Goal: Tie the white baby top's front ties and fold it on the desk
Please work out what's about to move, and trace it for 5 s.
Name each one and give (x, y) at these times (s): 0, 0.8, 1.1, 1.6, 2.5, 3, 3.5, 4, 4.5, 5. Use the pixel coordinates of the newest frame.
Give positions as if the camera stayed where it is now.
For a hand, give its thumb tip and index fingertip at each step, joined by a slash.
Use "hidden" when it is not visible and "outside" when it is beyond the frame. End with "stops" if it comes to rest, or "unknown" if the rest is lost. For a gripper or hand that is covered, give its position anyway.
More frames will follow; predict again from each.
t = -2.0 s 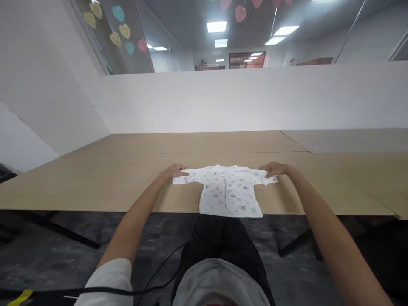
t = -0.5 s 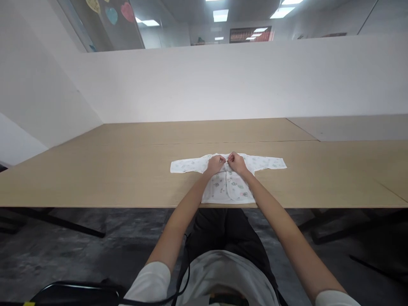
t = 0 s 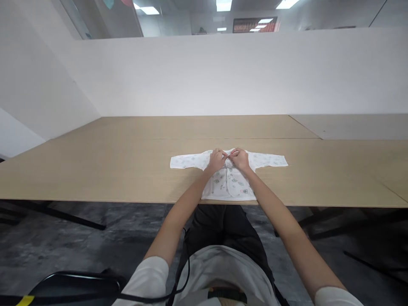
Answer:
left hand: (227, 155)/(227, 156) (227, 165)/(227, 166) (228, 165)/(225, 169) unknown
right hand: (229, 156)/(231, 154) (231, 168)/(233, 169) (232, 167)/(234, 168) (229, 166)/(235, 167) (233, 178)/(235, 179) (232, 178)/(234, 178) (229, 176)/(237, 177) (231, 176)/(236, 177) (231, 162)/(236, 166) (226, 159)/(226, 156)

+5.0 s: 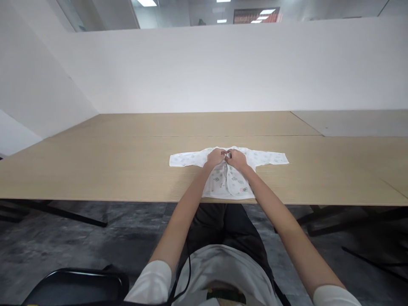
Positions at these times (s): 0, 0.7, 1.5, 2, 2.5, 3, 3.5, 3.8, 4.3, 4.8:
left hand: (223, 155)/(227, 154) (227, 153)/(228, 153) (227, 154)/(229, 153) (226, 153)/(227, 154) (222, 161)/(228, 162) (221, 161)/(226, 163) (225, 161)/(230, 163) stops
right hand: (227, 157)/(227, 154) (231, 154)/(230, 151) (231, 154)/(230, 152) (231, 155)/(230, 152) (225, 161)/(234, 166) (227, 164)/(234, 167) (228, 163)/(235, 167) (233, 163)/(236, 166) (231, 161)/(230, 156) (231, 164)/(229, 157)

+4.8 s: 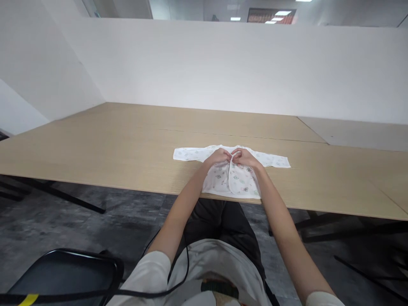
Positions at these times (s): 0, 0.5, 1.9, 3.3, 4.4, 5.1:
left hand: (230, 161)/(232, 161) (231, 161)/(232, 157) (229, 170)/(230, 170) (229, 172)/(230, 173) (228, 171)/(228, 171) (229, 174)/(226, 173)
right hand: (234, 162)/(232, 155) (233, 163)/(233, 157) (230, 166)/(237, 169) (233, 175)/(237, 175) stops

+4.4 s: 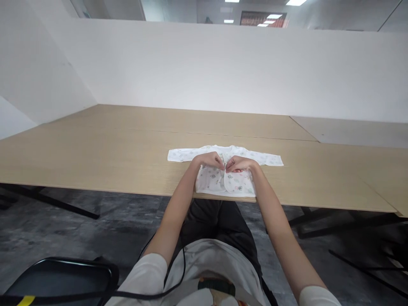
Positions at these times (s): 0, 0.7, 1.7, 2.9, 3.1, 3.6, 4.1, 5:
white patterned baby top: (226, 172) (226, 172) (228, 140) (229, 168) (228, 166) (232, 164) (233, 167) (232, 168)
left hand: (223, 171)/(223, 171) (224, 174)/(221, 173) (191, 121)/(185, 119) (170, 163)/(172, 161) (171, 168)/(172, 162) (171, 167)/(172, 163) (224, 158)/(228, 150) (199, 181)/(208, 174)
right hand: (227, 174)/(228, 174) (228, 174)/(229, 175) (284, 131)/(286, 131) (282, 160)/(279, 160) (250, 157)/(247, 155) (213, 176)/(212, 169) (189, 249)/(188, 253) (262, 190)/(255, 182)

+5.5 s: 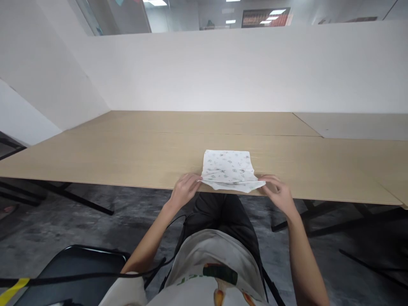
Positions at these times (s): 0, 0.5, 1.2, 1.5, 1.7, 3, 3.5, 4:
left hand: (200, 183)/(203, 180) (206, 150)/(208, 146) (201, 148)/(204, 151) (207, 151)/(207, 154) (208, 155)/(207, 154) (184, 156)/(181, 156) (191, 143)/(192, 137) (224, 151)/(224, 152)
right hand: (262, 185)/(258, 182) (250, 156)/(249, 154) (254, 152)/(253, 155) (247, 155)/(247, 156) (246, 157)/(247, 157) (271, 165)/(266, 161) (262, 142)/(261, 138) (228, 151)/(225, 152)

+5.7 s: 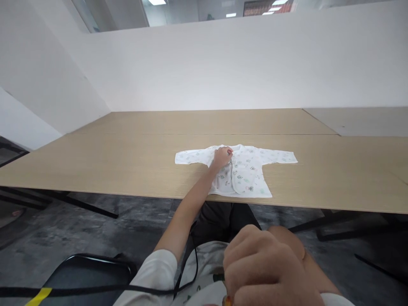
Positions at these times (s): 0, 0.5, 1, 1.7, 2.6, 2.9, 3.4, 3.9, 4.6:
left hand: (231, 155)/(233, 153) (232, 154)/(233, 154) (233, 154)/(234, 154) (231, 153)/(233, 154) (234, 160)/(232, 162) (232, 162)/(231, 164) (235, 160)/(231, 163) (235, 163)/(231, 165) (233, 173)/(232, 173)

